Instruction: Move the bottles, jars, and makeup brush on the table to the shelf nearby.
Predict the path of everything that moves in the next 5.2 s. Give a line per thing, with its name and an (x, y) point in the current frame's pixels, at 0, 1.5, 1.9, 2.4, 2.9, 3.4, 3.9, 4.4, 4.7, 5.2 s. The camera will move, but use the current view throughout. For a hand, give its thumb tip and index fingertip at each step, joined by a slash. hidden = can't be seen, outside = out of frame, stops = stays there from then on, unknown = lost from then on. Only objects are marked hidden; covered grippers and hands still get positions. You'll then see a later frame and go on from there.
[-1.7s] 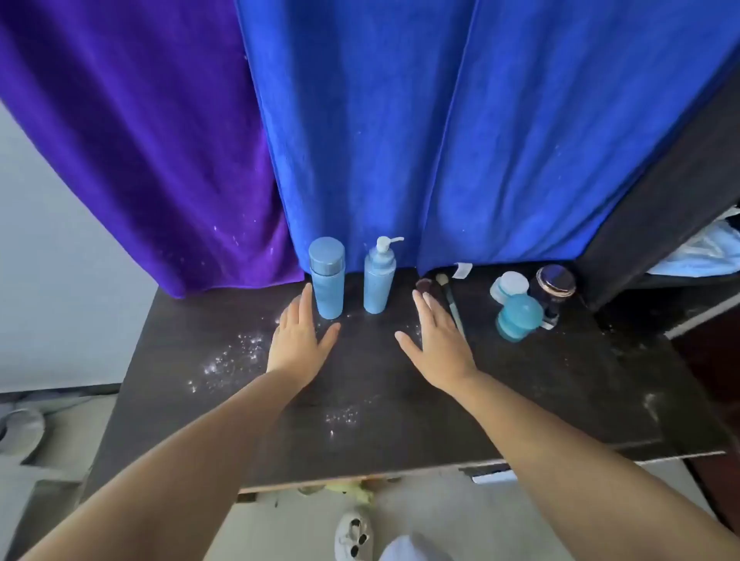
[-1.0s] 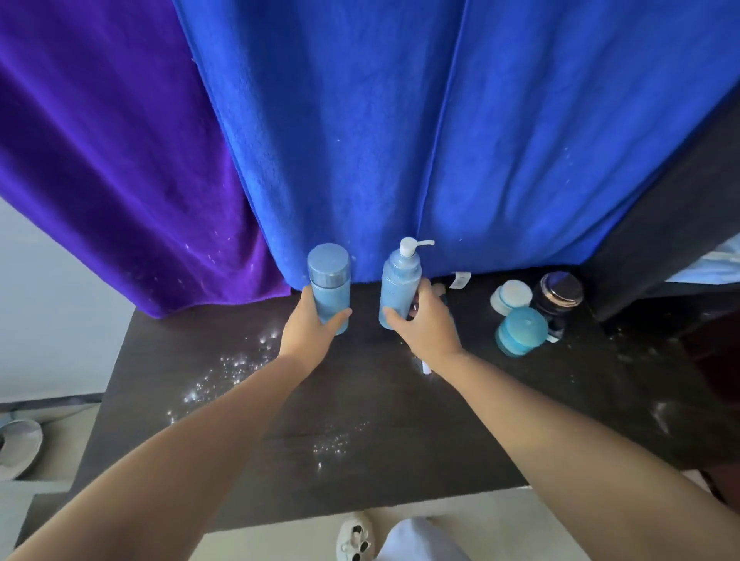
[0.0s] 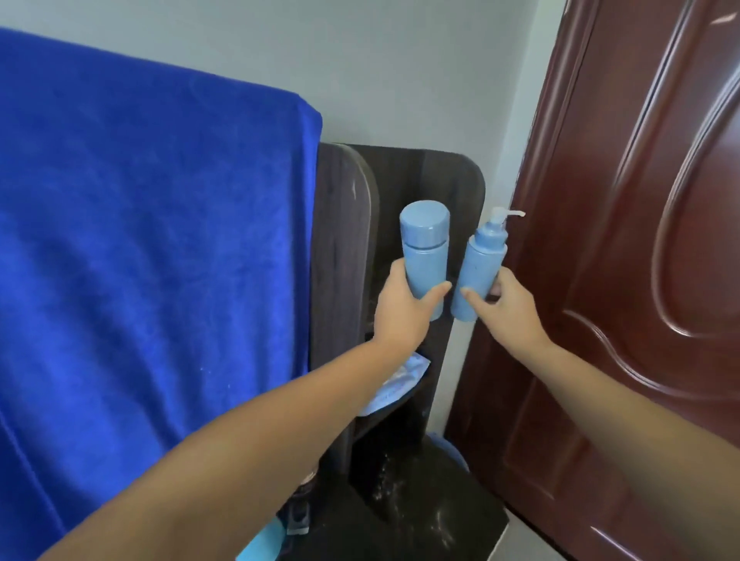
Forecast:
blue capped bottle: (425, 259) (406, 230) stops
blue pump bottle: (480, 268) (421, 231) stops
teal jar: (264, 541) (264, 541) (264, 541) (261, 545) (421, 389) (378, 255) (380, 262) stops
small glass bottle with black cap: (298, 517) (298, 517) (298, 517) (299, 517) (438, 345) (429, 264) (418, 271) stops
left hand: (448, 282)/(421, 258) (430, 295)/(412, 258) (282, 520)/(251, 487) (281, 556)/(241, 530) (440, 406)/(414, 360) (398, 262)/(362, 247) (396, 265)/(356, 244) (281, 476)/(262, 455) outside outside
right hand: (463, 289)/(477, 274) (427, 278)/(432, 257) (345, 476)/(336, 459) (297, 530)/(296, 505) (425, 359)/(426, 336) (426, 268)/(427, 263) (423, 276)/(426, 257) (344, 477)/(332, 473) outside outside

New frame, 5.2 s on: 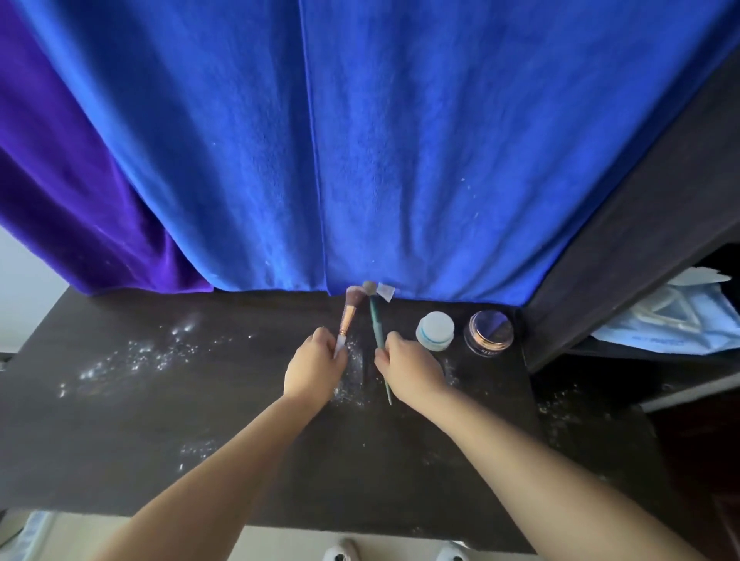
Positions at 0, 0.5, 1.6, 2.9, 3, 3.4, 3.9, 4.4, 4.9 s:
white-handled makeup brush: (345, 327) outside outside stops
green-handled makeup brush: (378, 335) outside outside stops
white cream jar: (435, 331) hidden hidden (601, 299) outside outside outside outside outside
jar with rose-gold lid: (489, 332) (489, 332) (489, 332) (734, 338) outside outside outside outside outside
left hand: (342, 338)/(331, 349) outside (700, 273)/(683, 280) (620, 332)/(606, 268) outside outside outside outside (626, 292)/(602, 294)
right hand: (378, 344)/(390, 351) outside outside (709, 378)/outside outside outside outside outside (655, 305)/(643, 312)

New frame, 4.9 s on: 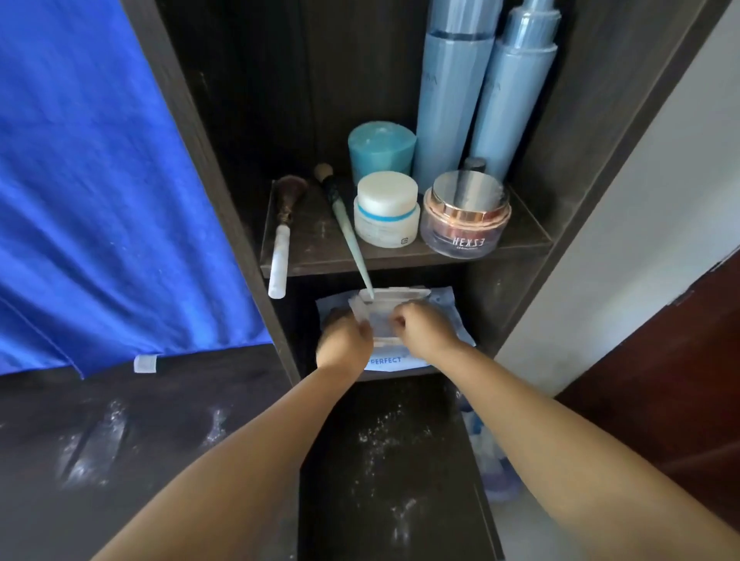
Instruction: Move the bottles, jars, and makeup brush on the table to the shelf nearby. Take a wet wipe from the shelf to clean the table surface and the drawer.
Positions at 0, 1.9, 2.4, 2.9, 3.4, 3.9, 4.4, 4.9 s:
white wet wipe: hidden (492, 333) (389, 439) (187, 549) (195, 516) (263, 514) (275, 480) (174, 494)
left hand: (360, 315)/(352, 318) (351, 320)/(352, 330) (393, 488)/(375, 425) (167, 511)/(151, 548) (39, 555)/(53, 525) (30, 553)/(46, 523) (29, 551)/(49, 524) (20, 549)/(22, 515)
right hand: (399, 320)/(395, 328) (538, 296)/(512, 291) (379, 349)/(376, 351) (230, 422)/(239, 431) (152, 521)/(203, 477) (240, 496)/(280, 460) (245, 475)/(276, 441) (138, 511)/(154, 466)

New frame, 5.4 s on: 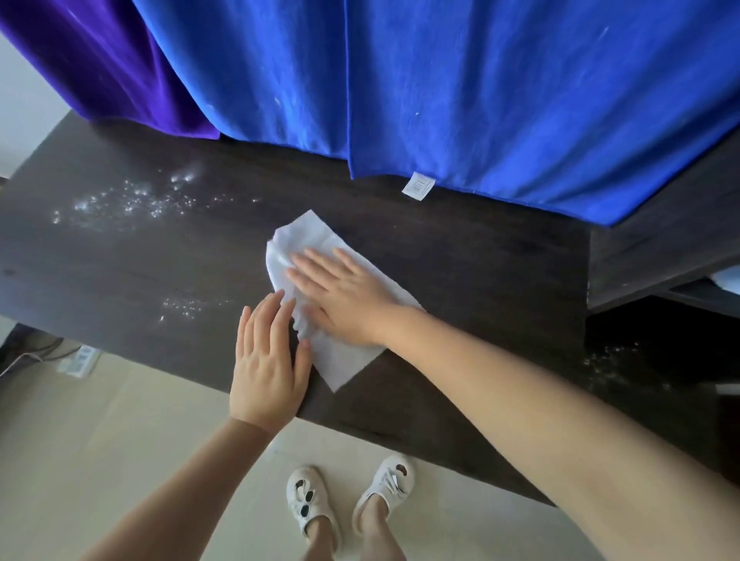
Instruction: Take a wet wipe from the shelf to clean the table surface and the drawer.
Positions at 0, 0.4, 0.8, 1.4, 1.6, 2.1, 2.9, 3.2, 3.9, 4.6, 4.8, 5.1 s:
white wet wipe: (333, 298) (460, 262) (435, 320) (182, 306) (356, 340) (205, 307) (213, 278) (408, 244) (383, 236) (324, 301) (147, 293) (56, 265)
left hand: (302, 331)/(287, 298) (301, 333)/(290, 299) (176, 319)/(178, 287) (104, 276)/(104, 246) (110, 277)/(113, 248) (119, 280)/(117, 248) (125, 281)/(125, 259) (126, 283)/(130, 263) (127, 284)/(133, 266) (61, 277)/(77, 251) outside/(17, 230) outside
right hand: (307, 295)/(294, 254) (440, 239)/(465, 218) (405, 306)/(425, 277) (147, 322)/(166, 292) (328, 328)/(358, 305) (177, 324)/(187, 293) (177, 271)/(195, 236) (389, 218)/(432, 211) (365, 205)/(400, 194) (308, 267)/(351, 265) (117, 284)/(164, 265) (21, 267)/(54, 244)

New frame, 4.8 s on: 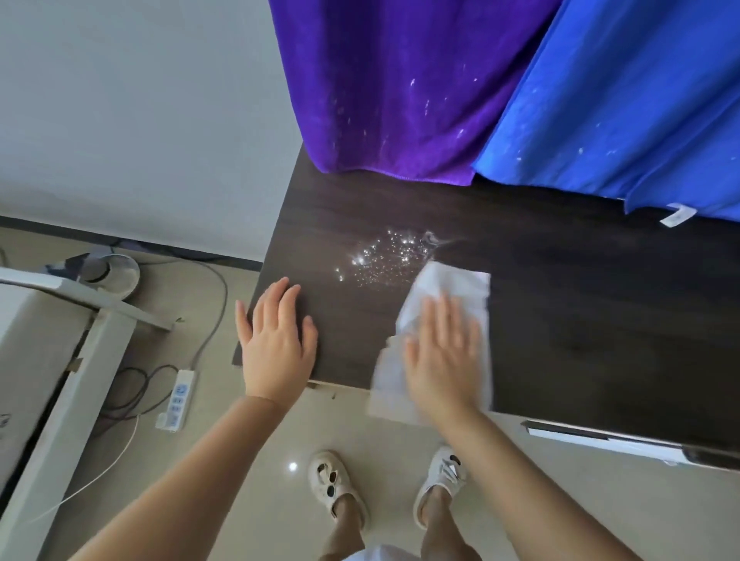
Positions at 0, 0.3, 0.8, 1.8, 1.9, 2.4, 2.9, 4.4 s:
white wet wipe: (437, 342) (344, 325) (284, 311) (361, 245) (307, 268) (476, 234) (313, 198) (473, 327)
left hand: (306, 317)/(295, 294) (242, 284)/(247, 267) (193, 279)/(232, 270) (270, 276)/(254, 264) (270, 276)/(254, 267) (268, 273)/(253, 265) (266, 271)/(253, 264) (292, 304)/(279, 277)
right hand: (414, 337)/(432, 313) (319, 332)/(322, 303) (248, 321)/(266, 288) (341, 234)/(362, 201) (285, 262)/(292, 223) (463, 210)/(491, 199) (289, 170)/(300, 152) (446, 315)/(484, 291)

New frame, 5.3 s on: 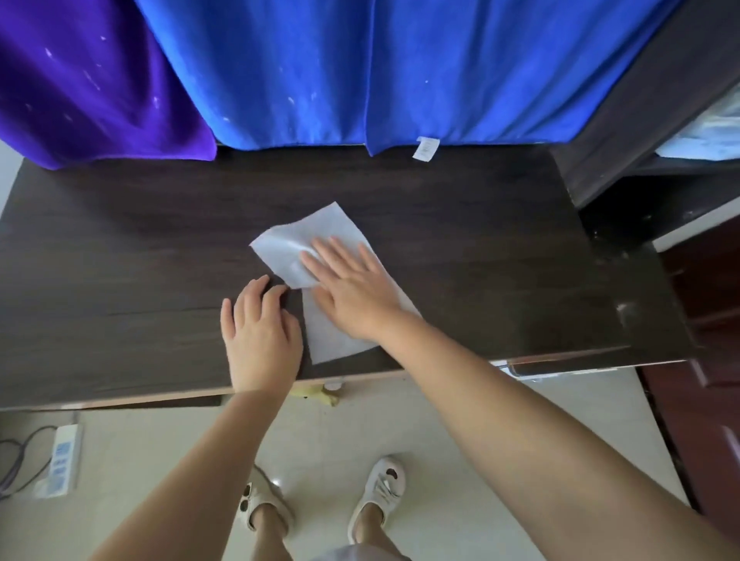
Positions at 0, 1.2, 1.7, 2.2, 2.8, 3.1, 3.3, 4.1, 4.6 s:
white wet wipe: (333, 281) (613, 353) outside (672, 314) (659, 299) (579, 322) (640, 280) (656, 273) (587, 268)
left hand: (280, 310)/(280, 294) (335, 318)/(333, 290) (690, 378)/(699, 352) (600, 375)/(584, 356) (587, 383)/(570, 356) (583, 386)/(567, 356) (585, 384)/(570, 356) (583, 328)/(568, 308) (585, 330)/(572, 310)
right hand: (317, 282)/(307, 244) (651, 346)/(628, 340) outside (686, 325)/(661, 312) (638, 305)/(632, 281) (570, 345)/(550, 314) (622, 287)/(618, 262) (645, 297)/(636, 274) (595, 293)/(569, 272)

